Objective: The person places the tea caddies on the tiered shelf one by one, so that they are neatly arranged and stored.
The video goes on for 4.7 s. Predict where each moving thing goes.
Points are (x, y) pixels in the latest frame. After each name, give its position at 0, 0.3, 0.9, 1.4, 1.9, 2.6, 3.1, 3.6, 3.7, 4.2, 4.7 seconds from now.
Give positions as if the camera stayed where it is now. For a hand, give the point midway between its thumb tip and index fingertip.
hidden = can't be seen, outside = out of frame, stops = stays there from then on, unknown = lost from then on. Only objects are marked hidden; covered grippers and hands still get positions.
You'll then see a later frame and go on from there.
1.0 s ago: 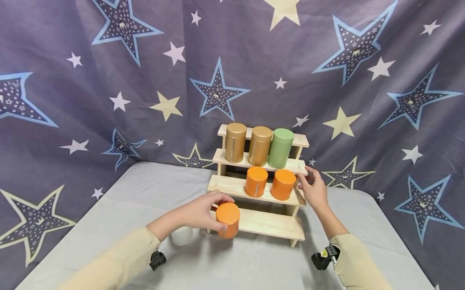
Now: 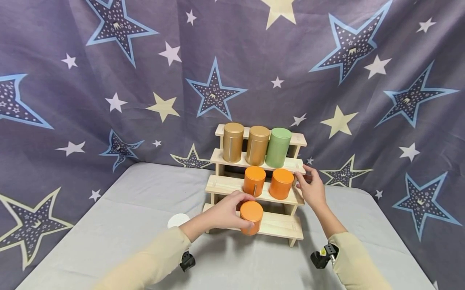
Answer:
orange tea caddy: (251, 217) (259, 218) (275, 221) (283, 219) stops
left hand: (249, 212) (257, 213) (275, 214) (282, 212) (282, 211) (264, 217) (235, 216) (203, 214) (197, 213) (179, 218) (178, 223)

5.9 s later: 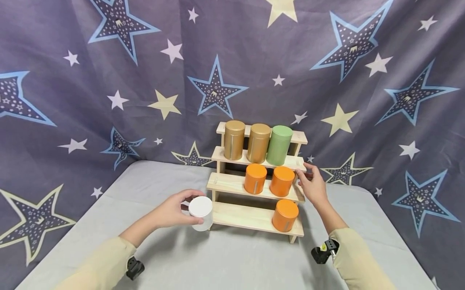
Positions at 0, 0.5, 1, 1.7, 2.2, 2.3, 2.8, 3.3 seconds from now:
white tea caddy: (201, 213) (216, 212) (231, 214) (242, 212) (251, 214) (252, 214) stops
left hand: (200, 207) (215, 207) (230, 208) (243, 207) (250, 208) (251, 208) stops

